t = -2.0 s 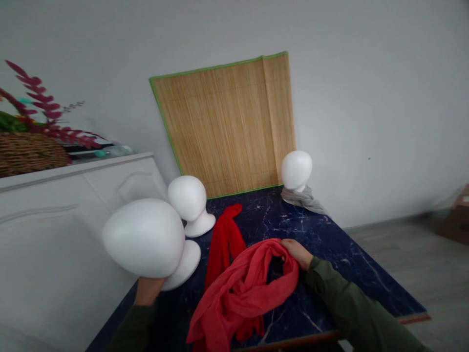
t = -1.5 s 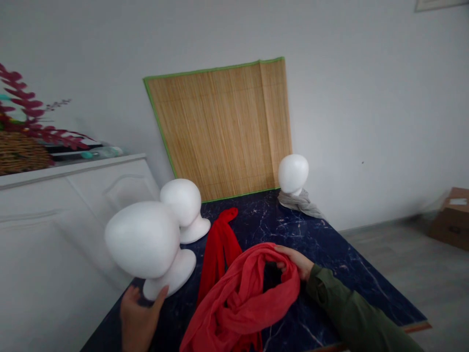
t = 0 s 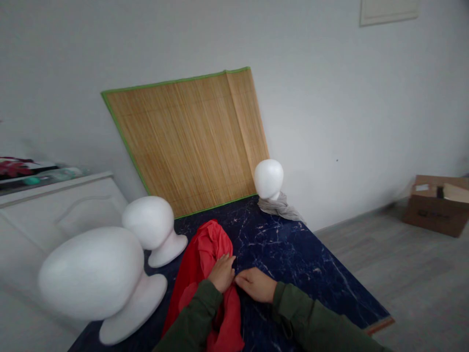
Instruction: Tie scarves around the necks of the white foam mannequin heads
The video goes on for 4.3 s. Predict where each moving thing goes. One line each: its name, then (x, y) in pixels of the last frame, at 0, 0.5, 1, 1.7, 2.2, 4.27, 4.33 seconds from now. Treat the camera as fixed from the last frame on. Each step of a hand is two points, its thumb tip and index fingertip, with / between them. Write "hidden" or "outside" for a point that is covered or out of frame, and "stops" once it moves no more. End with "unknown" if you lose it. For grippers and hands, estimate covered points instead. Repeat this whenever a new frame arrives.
coral red scarf: (216, 269) (216, 272) (213, 269) (220, 304) stops
white foam mannequin head: (269, 181) (269, 181) (269, 182) (257, 228) (275, 236) (252, 223) (252, 223)
gray scarf: (278, 207) (278, 207) (275, 207) (291, 265) (272, 281) (257, 266) (257, 266)
left hand: (233, 268)/(236, 256) (232, 271)/(235, 260) (230, 272)/(235, 261) (244, 276)/(250, 258) (246, 266)/(251, 260) (189, 258)/(189, 249) (191, 259)/(188, 249)
right hand: (238, 279)/(233, 285) (280, 213)/(284, 207) (272, 213)/(277, 214) (253, 271)/(253, 260) (266, 266)/(264, 269) (281, 229)/(279, 225) (278, 230)/(278, 229)

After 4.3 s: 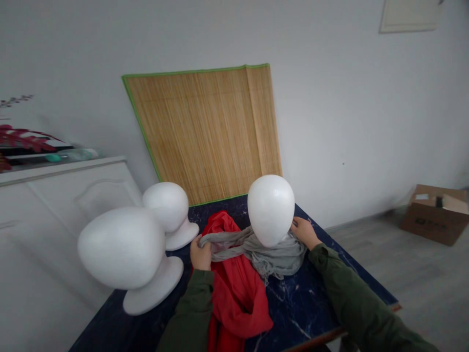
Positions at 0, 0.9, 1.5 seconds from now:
gray scarf: (268, 255) (277, 258) (278, 259)
left hand: (209, 243)/(205, 234) (240, 234)/(242, 219) (275, 240)/(261, 228)
right hand: (291, 223)/(289, 222) (291, 233)/(282, 222) (291, 232)/(279, 222)

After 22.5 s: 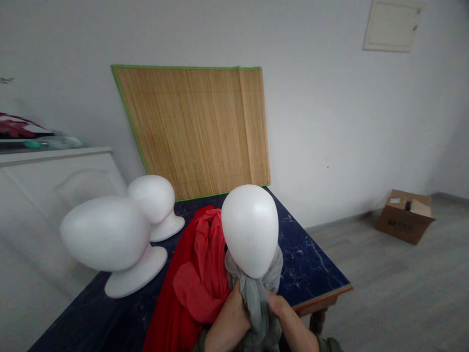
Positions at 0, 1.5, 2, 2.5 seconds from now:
coral red scarf: (205, 273) (205, 273) (205, 273) (207, 258)
white foam mannequin head: (251, 234) hidden (264, 179) (262, 180)
gray scarf: (255, 293) hidden (261, 218) (259, 212)
left hand: (266, 308)/(264, 276) (242, 245)/(238, 228) (211, 246)/(205, 232) (209, 236)/(208, 220)

